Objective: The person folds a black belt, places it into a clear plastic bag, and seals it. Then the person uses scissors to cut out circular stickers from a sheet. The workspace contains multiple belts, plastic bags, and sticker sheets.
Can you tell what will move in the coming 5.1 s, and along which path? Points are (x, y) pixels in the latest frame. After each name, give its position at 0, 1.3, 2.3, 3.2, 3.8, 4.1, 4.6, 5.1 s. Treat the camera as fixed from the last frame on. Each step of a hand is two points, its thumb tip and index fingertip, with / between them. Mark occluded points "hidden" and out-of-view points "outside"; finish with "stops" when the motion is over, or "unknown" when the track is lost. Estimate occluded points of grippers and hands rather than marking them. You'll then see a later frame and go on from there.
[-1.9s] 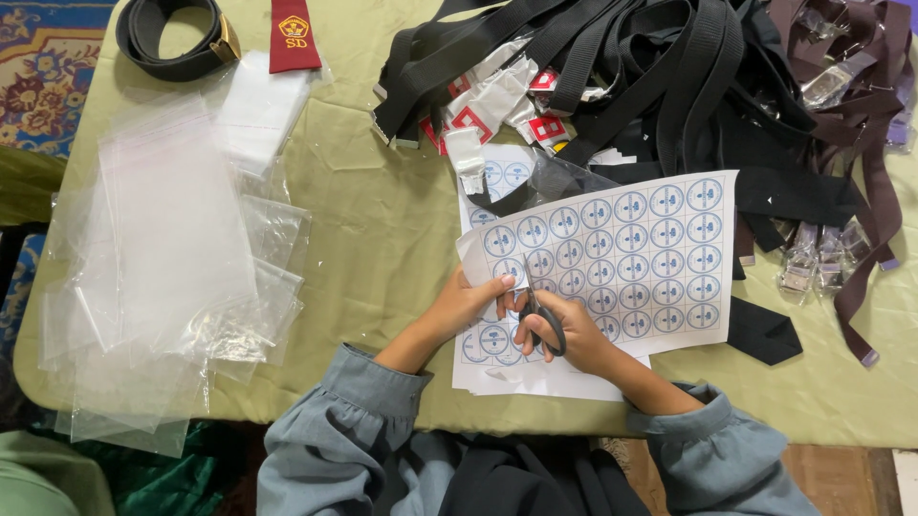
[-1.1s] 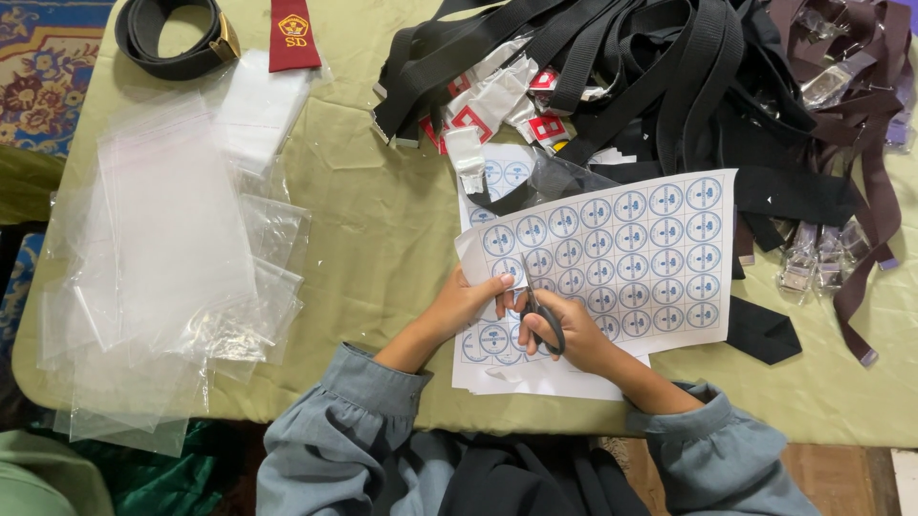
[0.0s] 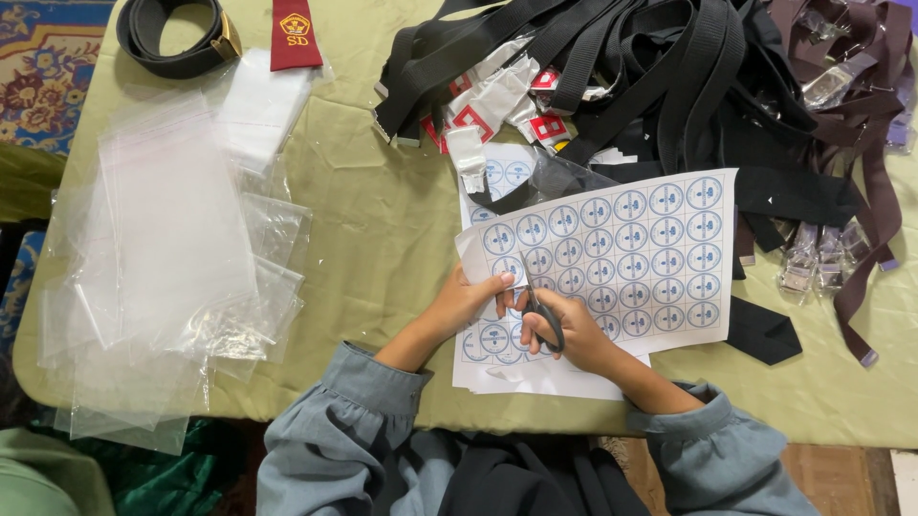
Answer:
black-handled scissors: (535, 305) (538, 312) (528, 320) (530, 319) (537, 327) (536, 311) stops
sheet of round blue stickers: (610, 265) (622, 237) (637, 262) (628, 255) stops
left hand: (515, 276)/(513, 292) (495, 253)/(494, 276) (509, 275)/(493, 301) (501, 267)/(492, 296) (492, 289)/(490, 300) (493, 264)/(493, 275) (493, 255)/(487, 276) (497, 251)/(490, 270)
right hand: (524, 314)/(515, 310) (534, 331)/(513, 320) (516, 329)/(509, 331) (521, 328)/(515, 332) (538, 338)/(517, 337) (534, 324)/(508, 314) (522, 325)/(508, 321) (523, 323)/(508, 316)

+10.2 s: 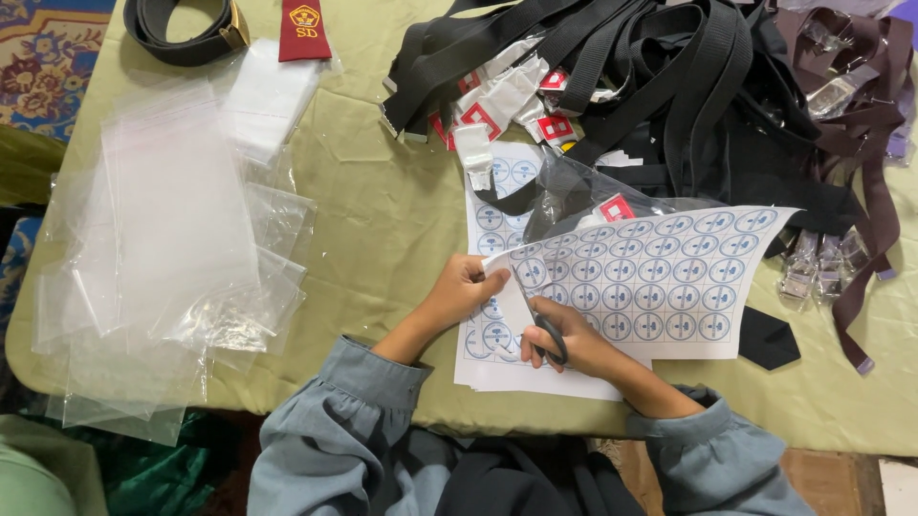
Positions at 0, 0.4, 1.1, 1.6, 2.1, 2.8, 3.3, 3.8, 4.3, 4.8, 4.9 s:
black-handled scissors: (538, 318) (537, 320) (537, 320) (535, 318) (537, 318) (538, 318) (538, 318) (525, 339) (609, 388) (661, 306) (648, 311)
sheet of round blue stickers: (631, 280) (630, 280) (631, 278) (629, 277) (629, 275) (627, 274) (628, 274) (628, 268) (617, 299) (526, 322) (521, 351)
left hand: (509, 272)/(489, 293) (505, 271)/(488, 293) (504, 273)/(488, 293) (501, 272)/(487, 292) (506, 276)/(491, 295) (506, 273)/(494, 294) (507, 267)/(502, 284) (506, 277)/(508, 229) (491, 249)/(508, 247) (437, 206)/(443, 225) (448, 214)/(449, 237)
right hand: (521, 328)/(517, 329) (522, 328)/(521, 336) (521, 328)/(521, 337) (519, 329)/(511, 328) (520, 329)/(510, 325) (522, 329)/(511, 320) (521, 329)/(510, 318) (518, 362)/(509, 347) (657, 395)/(578, 407) (683, 309)/(650, 333) (672, 304)/(634, 327)

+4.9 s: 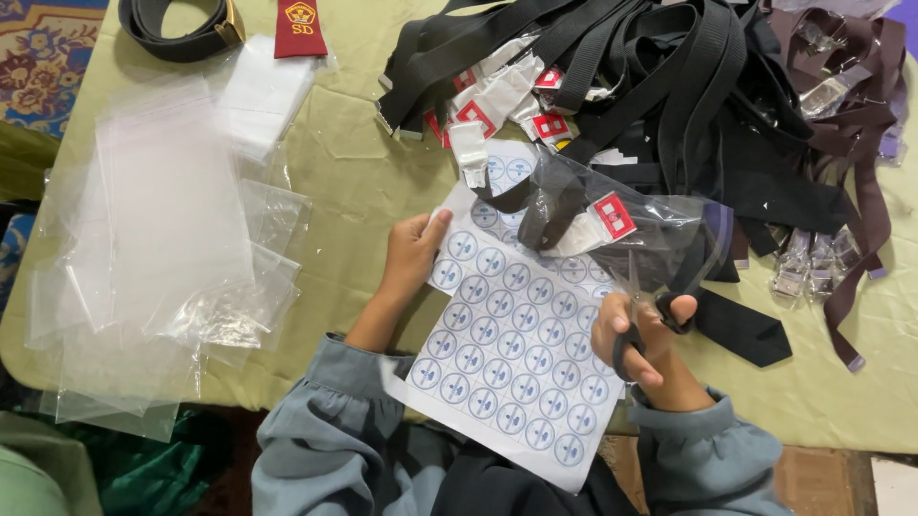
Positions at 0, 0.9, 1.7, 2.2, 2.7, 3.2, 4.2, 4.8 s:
black-handled scissors: (641, 312) (546, 314) (554, 325) (545, 326) (546, 324) (542, 320) (517, 326) (511, 346)
sheet of round blue stickers: (516, 351) (518, 368) (525, 369) stops
left hand: (444, 214)/(446, 237) (487, 252)/(490, 241) (507, 297)/(508, 243) (499, 297)/(502, 230) (499, 296)/(503, 227) (497, 292)/(501, 233) (490, 275)/(490, 231) (493, 299)/(493, 280)
right hand: (665, 306)/(627, 328) (557, 312)/(519, 322) (569, 335)/(528, 335) (553, 339)/(516, 339) (553, 333)/(520, 336) (552, 325)/(523, 340) (529, 331)/(493, 330) (512, 369)/(486, 345)

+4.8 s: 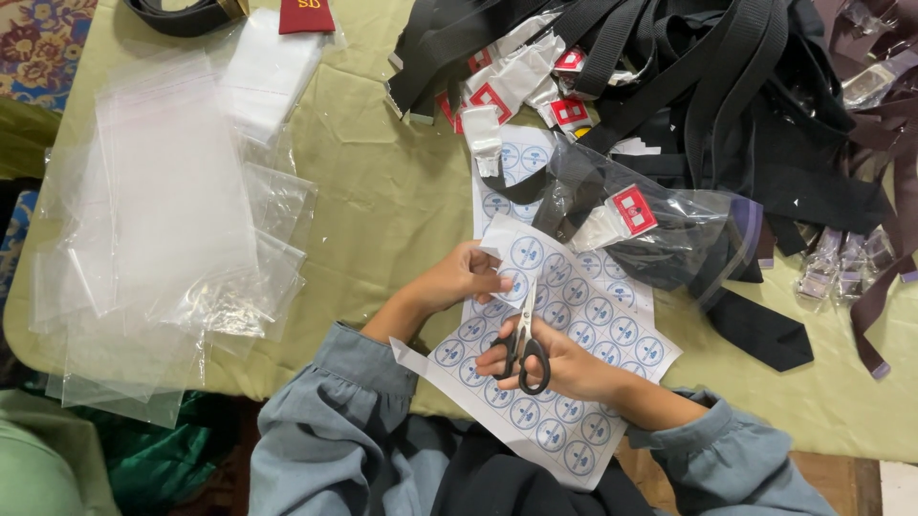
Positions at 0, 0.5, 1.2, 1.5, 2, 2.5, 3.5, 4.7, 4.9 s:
black-handled scissors: (524, 335) (524, 336) (525, 334) (524, 335) (520, 339) (566, 298) (557, 304) stops
left hand: (506, 286)/(507, 266) (517, 293)/(512, 289) (517, 289)/(513, 284) (516, 294)/(518, 284) (503, 262)/(504, 253) (516, 242)/(513, 248) (515, 252)/(499, 268) stops
right hand: (525, 359)/(498, 333) (527, 358)/(503, 334) (527, 352)/(510, 329) (525, 355)/(512, 331) (535, 356)/(499, 344) (594, 304)/(543, 311) (561, 321)/(537, 309) stops

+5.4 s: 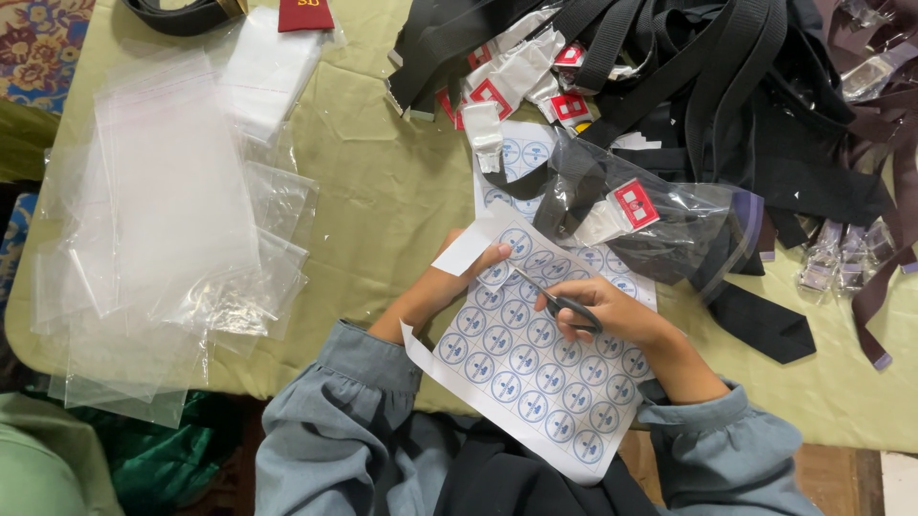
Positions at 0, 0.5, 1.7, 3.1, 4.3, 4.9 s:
left hand: (517, 249)/(497, 263) (523, 255)/(500, 256) (522, 268)/(493, 276) (523, 265)/(493, 276) (523, 284)/(490, 289) (529, 273)/(497, 277)

